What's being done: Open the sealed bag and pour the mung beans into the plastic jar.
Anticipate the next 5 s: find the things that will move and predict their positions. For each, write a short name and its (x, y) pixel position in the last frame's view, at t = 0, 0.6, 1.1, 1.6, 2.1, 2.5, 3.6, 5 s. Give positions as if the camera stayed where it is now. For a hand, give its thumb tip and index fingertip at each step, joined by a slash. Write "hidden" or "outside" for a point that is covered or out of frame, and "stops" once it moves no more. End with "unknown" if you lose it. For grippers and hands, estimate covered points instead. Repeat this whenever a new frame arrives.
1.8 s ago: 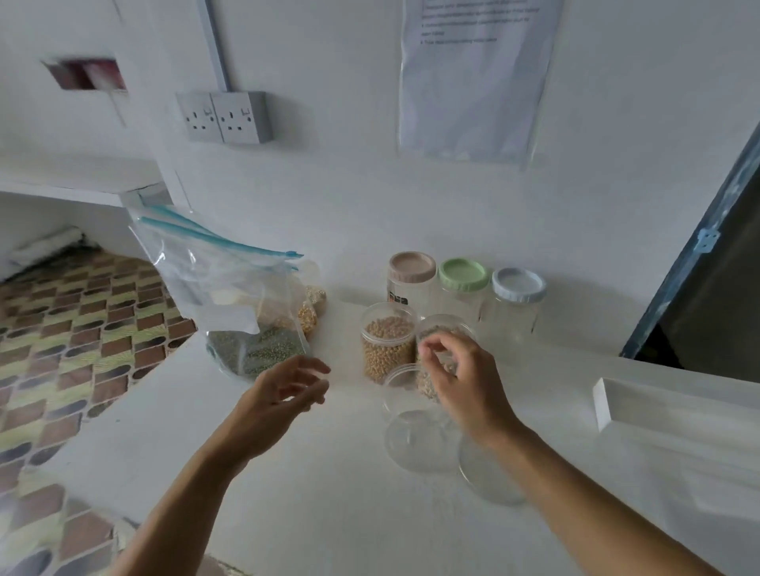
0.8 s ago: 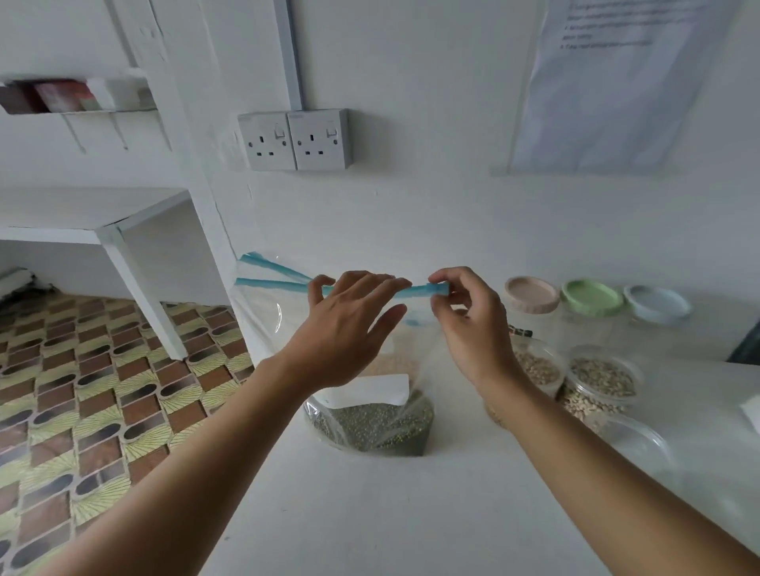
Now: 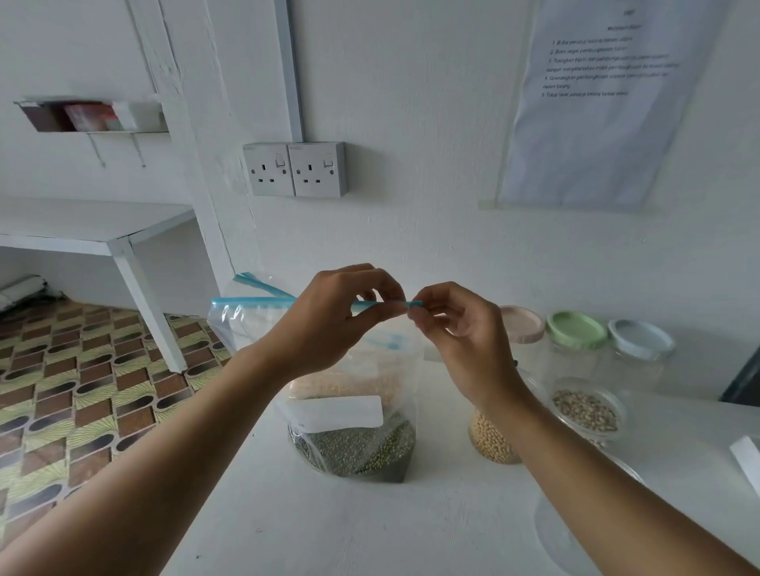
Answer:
clear zip bag of mung beans: (342, 392) (340, 388) (335, 383) (330, 387) (345, 399) (404, 452) (441, 489) (442, 490)
left hand: (399, 304)/(401, 299) (315, 305)/(320, 300) (234, 295)/(241, 294) (308, 302)/(313, 294) (346, 305)/(349, 310) (409, 327)/(416, 340) (446, 383)/(458, 405) (397, 394)/(374, 421)
right hand: (410, 310)/(412, 306) (422, 306)/(424, 303) (427, 301)/(428, 296) (403, 306)/(401, 302) (433, 288)/(432, 287) (421, 275)/(422, 273) (452, 372)/(456, 355) (495, 454)/(521, 458)

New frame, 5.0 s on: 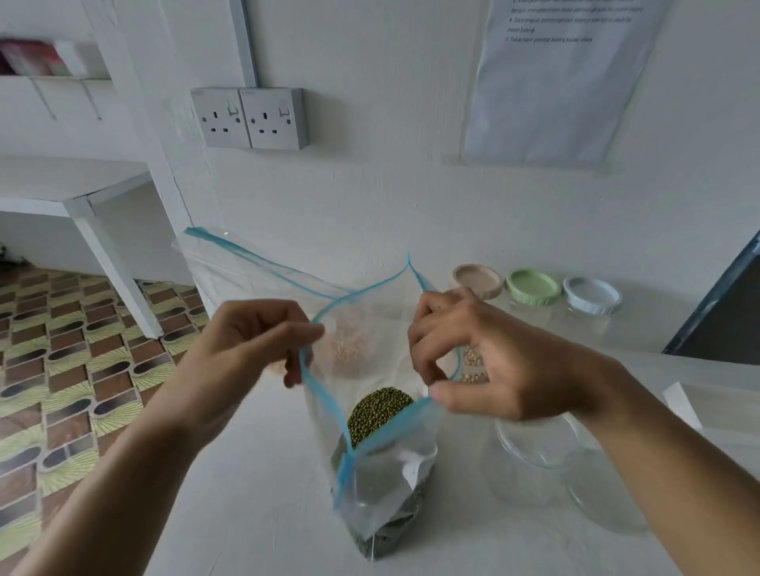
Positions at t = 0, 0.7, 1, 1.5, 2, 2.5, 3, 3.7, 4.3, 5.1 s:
clear zip bag of mung beans: (378, 428) (373, 443) (370, 433) (386, 417) (351, 361) (331, 362) (344, 369) (352, 366) (356, 363) (360, 352)
left hand: (331, 338)/(308, 364) (286, 317)/(322, 345) (319, 426)/(348, 426) (368, 460)/(364, 443) (278, 378)/(291, 375) (265, 342)/(279, 346) (252, 389)/(262, 383) (224, 380)/(247, 372) (247, 381)/(269, 376) (225, 350)/(244, 343)
right hand: (423, 391)/(446, 395) (309, 411)/(257, 384) (303, 363)/(296, 354) (335, 297)/(334, 292) (339, 238)/(344, 240) (375, 232)/(379, 242) (373, 243)/(374, 249) (416, 247)/(416, 254) (419, 246)/(418, 258) (450, 250)/(449, 262)

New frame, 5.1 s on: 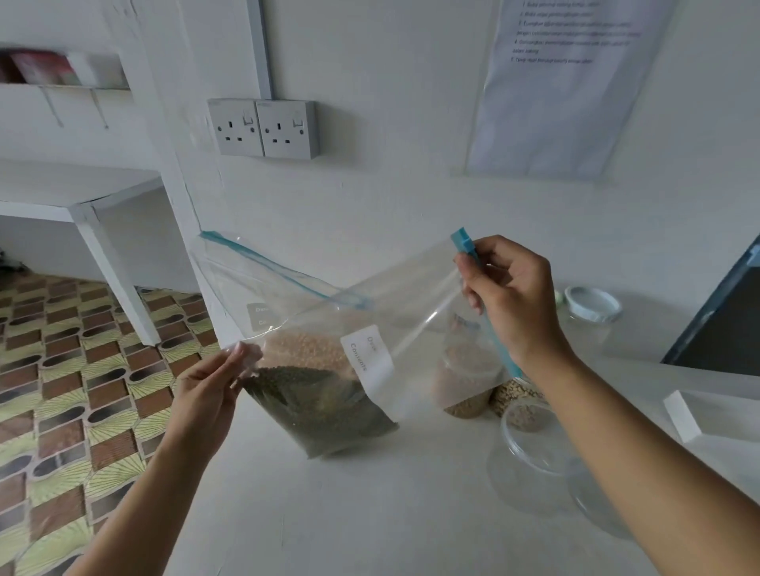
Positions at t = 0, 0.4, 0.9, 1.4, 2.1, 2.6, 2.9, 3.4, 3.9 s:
clear zip bag of mung beans: (370, 354) (364, 330) (388, 324) (420, 326) (438, 333) (439, 331) (444, 332) (454, 330) (458, 320)
left hand: (237, 352)/(255, 345) (218, 295)/(233, 296) (248, 263)/(256, 264) (279, 241)/(290, 242) (300, 228)/(311, 231) (306, 216)/(307, 212) (316, 215)/(325, 218) (329, 211)/(336, 213) (336, 185)/(343, 188)
right hand: (460, 256)/(460, 267) (497, 237)/(496, 255) (537, 241)/(535, 259) (590, 250)/(586, 274) (619, 273)/(611, 294) (625, 278)/(614, 298) (635, 284)/(617, 306) (640, 289)/(624, 311) (649, 285)/(634, 301)

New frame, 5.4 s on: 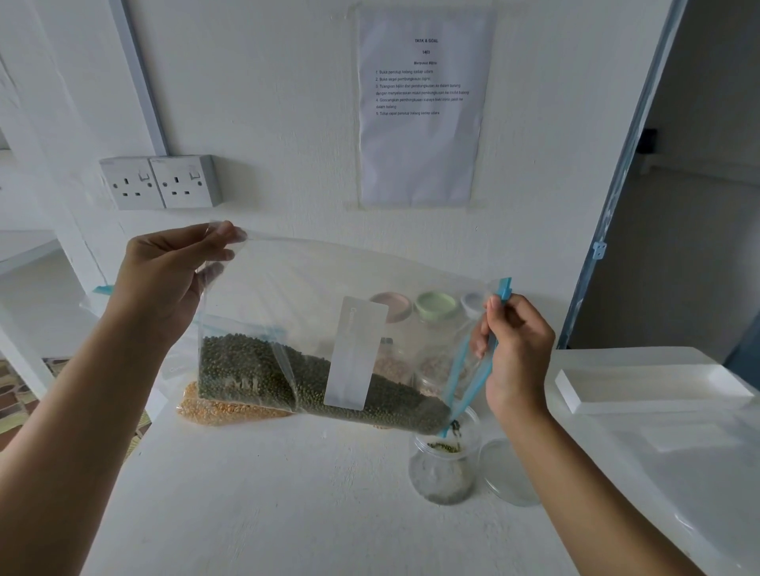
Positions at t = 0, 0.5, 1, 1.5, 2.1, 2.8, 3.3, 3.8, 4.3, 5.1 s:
left hand: (226, 227)/(230, 222) (230, 231)/(235, 227) (230, 230)/(237, 232) (231, 226)/(239, 227) (238, 220)/(244, 221) (242, 217)/(251, 216) (243, 209)/(251, 210) stops

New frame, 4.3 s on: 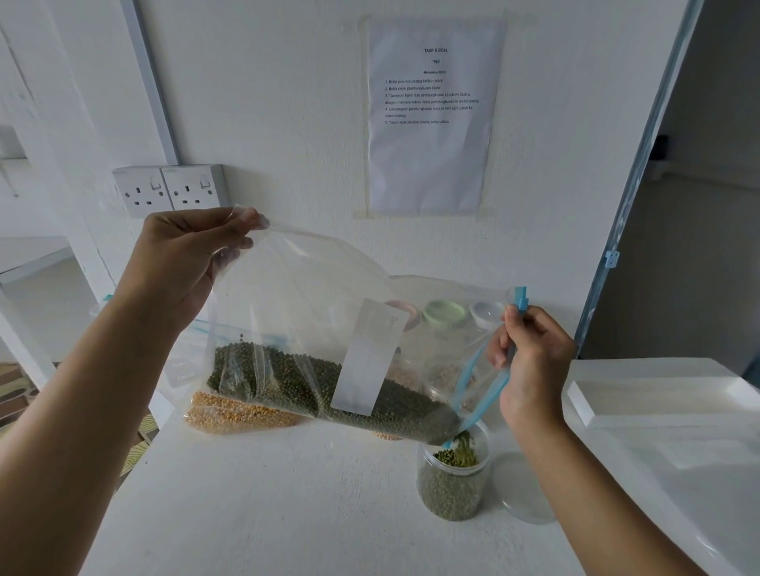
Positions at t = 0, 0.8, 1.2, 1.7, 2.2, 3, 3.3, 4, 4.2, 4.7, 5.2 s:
left hand: (250, 218)/(259, 217) (253, 220)/(263, 217) (252, 218)/(262, 218) (254, 219)/(264, 220) (253, 220)/(264, 219) (255, 215)/(266, 216) (257, 213)/(267, 214) (247, 202)/(258, 203) (246, 200)/(257, 203) (247, 206)/(258, 209) (252, 210)/(264, 215)

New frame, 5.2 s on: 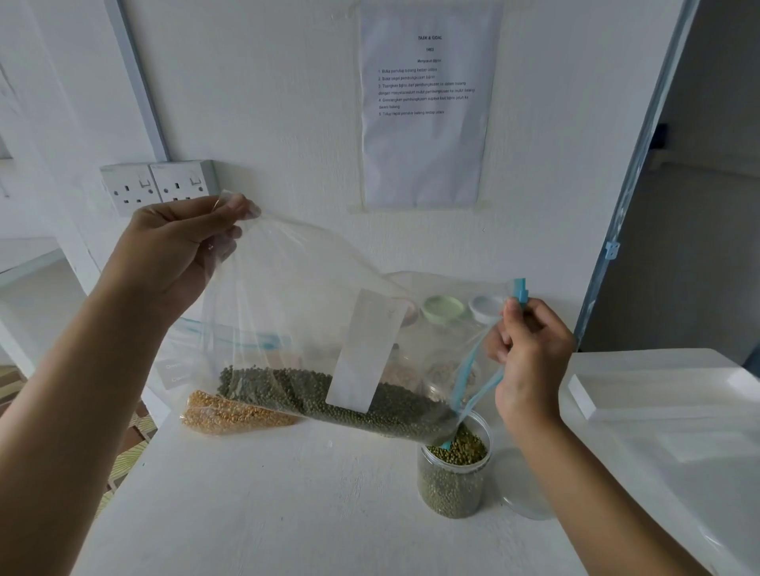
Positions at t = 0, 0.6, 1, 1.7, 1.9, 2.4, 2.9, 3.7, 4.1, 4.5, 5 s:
clear zip bag of mung beans: (351, 334) (350, 328) (344, 323) (342, 320) (344, 321) (347, 323) (348, 320) (333, 328) (316, 358) (315, 373) (319, 392)
left hand: (240, 206)/(253, 211) (243, 193)/(256, 198) (236, 186)/(248, 191) (239, 176)/(252, 178) (241, 178)/(254, 180) (243, 181)/(256, 186) (244, 177)/(257, 179) (224, 191)/(236, 193) (177, 275)/(190, 277) (178, 336)/(191, 337) (192, 376)/(201, 373)
right hand: (505, 302)/(505, 327) (507, 299)/(507, 324) (500, 296)/(500, 321) (502, 297)/(495, 319) (502, 298)/(499, 323) (503, 298)/(505, 326) (505, 294)/(507, 321) (490, 290)/(493, 315) (451, 284)/(450, 306) (418, 277)/(417, 297) (389, 285)/(392, 305)

